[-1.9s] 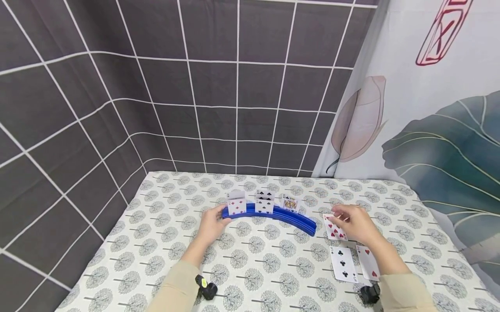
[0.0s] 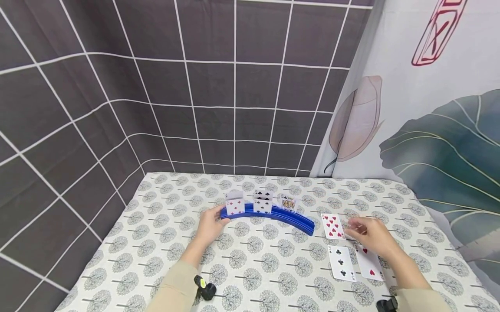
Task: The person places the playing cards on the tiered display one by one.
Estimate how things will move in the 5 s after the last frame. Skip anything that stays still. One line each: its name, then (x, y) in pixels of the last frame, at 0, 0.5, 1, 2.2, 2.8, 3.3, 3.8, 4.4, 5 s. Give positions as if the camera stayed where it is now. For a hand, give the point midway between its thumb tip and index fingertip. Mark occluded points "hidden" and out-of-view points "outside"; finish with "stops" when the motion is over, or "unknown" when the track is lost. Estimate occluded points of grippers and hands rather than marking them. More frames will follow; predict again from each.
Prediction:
two of hearts playing card: (369, 263) (369, 263) (369, 263) (369, 261) (361, 234) (351, 220) (340, 218) (330, 217) (323, 214)
right hand: (350, 231) (357, 237) (361, 246) (372, 255) (366, 227) (357, 213) (347, 213) (337, 212) (329, 209)

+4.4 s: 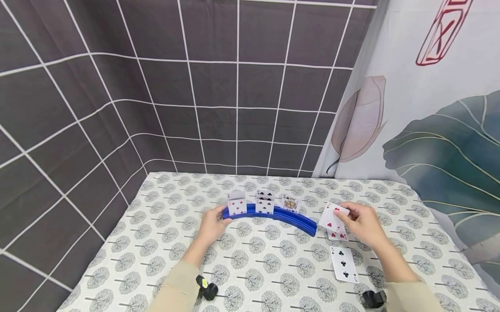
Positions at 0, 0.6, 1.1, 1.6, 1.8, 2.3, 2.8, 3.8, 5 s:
two of hearts playing card: (333, 218) (326, 215) (318, 214) (310, 213) (307, 214) (300, 213) (294, 210) (287, 212) (289, 211)
right hand: (339, 213) (332, 210) (324, 210) (316, 210) (313, 210) (306, 209) (301, 207) (293, 210) (310, 209)

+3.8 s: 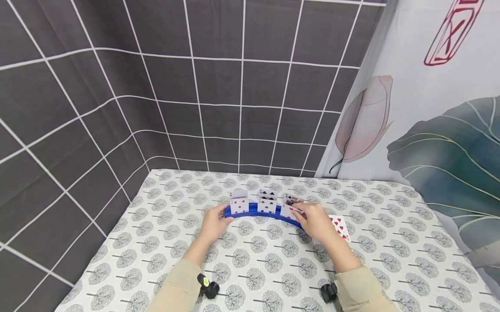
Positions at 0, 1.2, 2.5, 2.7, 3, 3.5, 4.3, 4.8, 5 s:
right hand: (295, 210) (313, 209) (334, 213) (336, 214) (338, 216) (339, 222) (339, 225) (343, 222) (344, 221)

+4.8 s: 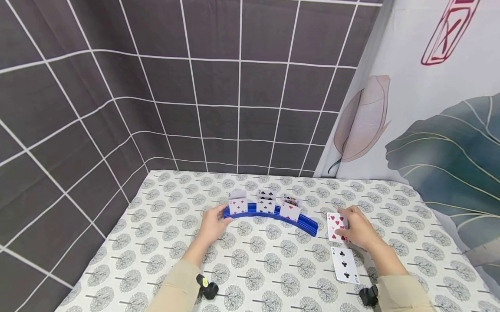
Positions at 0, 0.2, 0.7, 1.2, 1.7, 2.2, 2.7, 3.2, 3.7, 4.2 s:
nine of hearts playing card: (337, 227) (337, 227) (337, 224) (333, 217) (327, 210) (317, 210) (314, 212) stops
right hand: (342, 222) (342, 221) (345, 214) (341, 210) (334, 204) (325, 204) (319, 208) (319, 214) (323, 221) (329, 229)

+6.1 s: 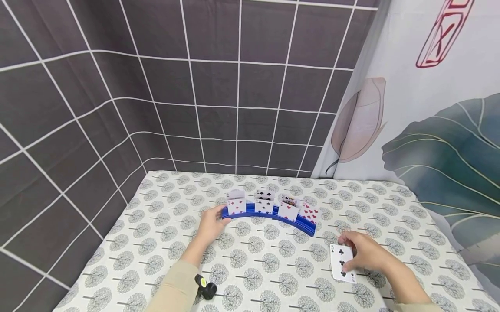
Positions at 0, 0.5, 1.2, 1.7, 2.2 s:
three of clubs playing card: (342, 263) (334, 245) (317, 229) (312, 223) hidden
right hand: (344, 260) (336, 242) (327, 227) (322, 221) unknown

